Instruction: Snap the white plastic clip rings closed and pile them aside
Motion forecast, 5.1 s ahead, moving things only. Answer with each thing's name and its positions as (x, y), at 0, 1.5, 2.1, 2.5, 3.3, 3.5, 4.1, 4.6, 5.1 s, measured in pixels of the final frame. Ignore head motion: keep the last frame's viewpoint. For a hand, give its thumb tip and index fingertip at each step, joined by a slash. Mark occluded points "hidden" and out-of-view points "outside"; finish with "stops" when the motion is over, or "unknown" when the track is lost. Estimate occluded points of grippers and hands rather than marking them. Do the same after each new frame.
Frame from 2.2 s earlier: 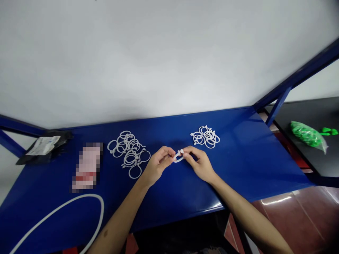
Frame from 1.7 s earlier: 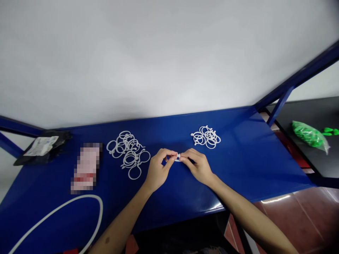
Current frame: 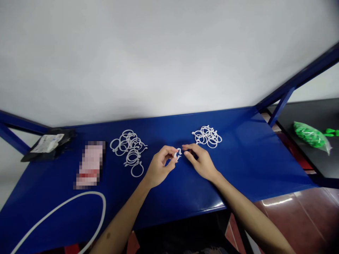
white plastic clip ring: (177, 155) (181, 160) (201, 142) hidden hidden hidden hidden hidden hidden
white plastic clip ring: hidden hidden hidden hidden (166, 153) (177, 159) (179, 156) (179, 161) (208, 137)
white plastic clip ring: hidden hidden hidden hidden hidden (144, 153) (144, 153) (144, 153) (155, 154)
left hand: (177, 157)/(177, 153) (178, 157)/(179, 160) (162, 145)/(163, 142) (145, 144)/(140, 139) (167, 152)/(171, 150) (177, 159)/(178, 155) (176, 155)/(177, 154) (176, 156)/(178, 160) (153, 146)/(149, 141)
right hand: (185, 152)/(182, 148) (183, 159)/(182, 162) (198, 146)/(197, 145) (202, 143)/(202, 142) (183, 158)/(179, 148) (179, 161)/(178, 156) (183, 158)/(181, 157) (181, 162)/(182, 167) (204, 138)/(203, 136)

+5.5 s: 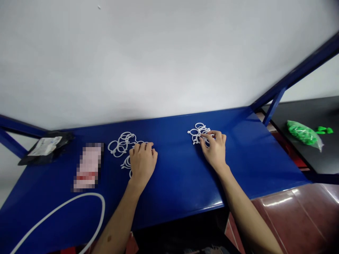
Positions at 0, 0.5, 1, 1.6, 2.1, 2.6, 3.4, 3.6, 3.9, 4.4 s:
white plastic clip ring: (162, 154) (174, 155) (176, 157) (179, 158) (218, 129) (213, 131) stops
white plastic clip ring: (140, 146) (140, 146) (140, 146) (140, 146) (146, 146) (151, 146) (176, 156) (178, 155) (176, 160) (176, 157)
left hand: (152, 149)/(153, 145) (174, 157)/(176, 153) (173, 154)/(174, 152) (176, 157)/(180, 156) (150, 146)/(147, 142) (152, 148)/(154, 144) (172, 155)/(172, 155) (172, 153)/(172, 153) (173, 151)/(175, 156) (173, 154)/(175, 153)
right hand: (201, 138)/(201, 135) (178, 159)/(174, 158) (179, 155)/(179, 155) (181, 158)/(180, 161) (218, 130)/(217, 130) (213, 131)/(211, 129) (181, 153)/(179, 153) (181, 154)/(181, 154) (181, 160)/(178, 158) (184, 159)/(177, 159)

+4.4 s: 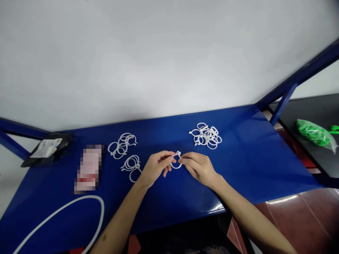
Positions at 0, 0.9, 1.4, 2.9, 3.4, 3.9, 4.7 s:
white plastic clip ring: (176, 161) (178, 161) (177, 164) (207, 147) (210, 148) stops
white plastic clip ring: hidden hidden hidden (143, 142) (175, 157) (174, 159) (183, 163)
white plastic clip ring: hidden hidden hidden hidden (168, 157) (165, 157) (149, 148)
left hand: (174, 156)/(176, 155) (177, 161)/(178, 162) (175, 161)/(179, 166) (146, 143)/(147, 140) (171, 157)/(175, 152) (167, 152)/(168, 148) (158, 150)/(161, 147)
right hand: (185, 162)/(178, 162) (180, 161)/(179, 160) (179, 165)/(178, 165) (202, 143)/(201, 141) (178, 163)/(175, 157) (179, 163)/(175, 163) (183, 159)/(183, 159)

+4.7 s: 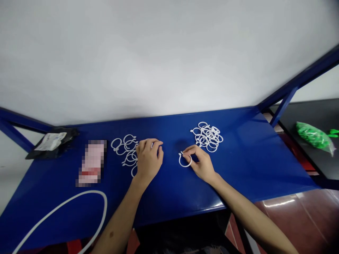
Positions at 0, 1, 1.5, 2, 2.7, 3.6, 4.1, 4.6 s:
white plastic clip ring: (185, 159) (181, 155) (180, 157) (186, 148) (206, 144) hidden hidden hidden
white plastic clip ring: (152, 145) (146, 144) (146, 144) (146, 144) (150, 144) (179, 155) (180, 159) (191, 146)
left hand: (161, 146)/(163, 144) (180, 159)/(180, 155) (179, 157)/(179, 157) (170, 149)/(175, 145) (152, 147)/(153, 149) (176, 154)/(176, 153) (177, 157)/(180, 159) (162, 147)/(166, 140)
right hand: (185, 156)/(185, 156) (185, 158)/(183, 152) (184, 160)/(184, 160) (188, 153)/(187, 153) (203, 143)/(205, 142) (185, 156)/(184, 153) (183, 159)/(182, 162) (190, 152)/(189, 152)

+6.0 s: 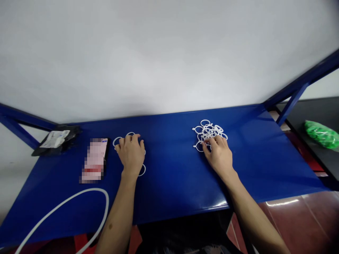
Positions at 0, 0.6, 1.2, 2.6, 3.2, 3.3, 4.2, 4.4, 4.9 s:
white plastic clip ring: (131, 136) (138, 139) (175, 155) (200, 141) (197, 139) (196, 139) (193, 138) stops
white plastic clip ring: hidden hidden (141, 152) (141, 152) (141, 152) (143, 152) (178, 159) (181, 156) (180, 159)
left hand: (141, 140)/(139, 136) (141, 139)/(141, 136) (173, 151)/(176, 148) (164, 149)/(167, 143) (138, 151)/(140, 146) (139, 150)/(140, 147) (173, 151)/(177, 154) (177, 158)/(180, 156) (178, 159)/(180, 160)
right hand: (205, 142)/(205, 143) (207, 140)/(208, 141) (185, 160)/(182, 152) (198, 146)/(196, 145) (198, 142)/(196, 140) (198, 142)/(196, 140) (182, 165)/(179, 162) (185, 159)/(183, 158) (183, 163)/(182, 163)

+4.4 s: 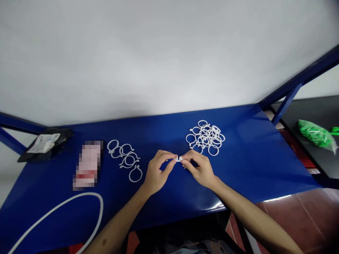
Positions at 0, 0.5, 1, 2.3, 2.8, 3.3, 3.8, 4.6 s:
white plastic clip ring: (179, 159) (178, 162) (180, 162) (206, 154) stops
white plastic clip ring: (136, 175) (136, 175) (136, 175) (162, 160) (171, 158) (171, 160) (172, 161) (215, 150)
left hand: (174, 161)/(178, 158) (175, 162)/(178, 162) (174, 162)/(179, 159) (160, 165)/(163, 165) (167, 158)/(166, 157) (169, 158)/(170, 158) (169, 160)/(174, 161) (135, 149)/(135, 145)
right hand: (183, 161)/(181, 161) (181, 165)/(180, 165) (183, 166)/(181, 165) (200, 152)/(197, 151) (176, 155)/(174, 154) (174, 162)/(172, 161) (175, 163)/(173, 163) (215, 154)/(214, 151)

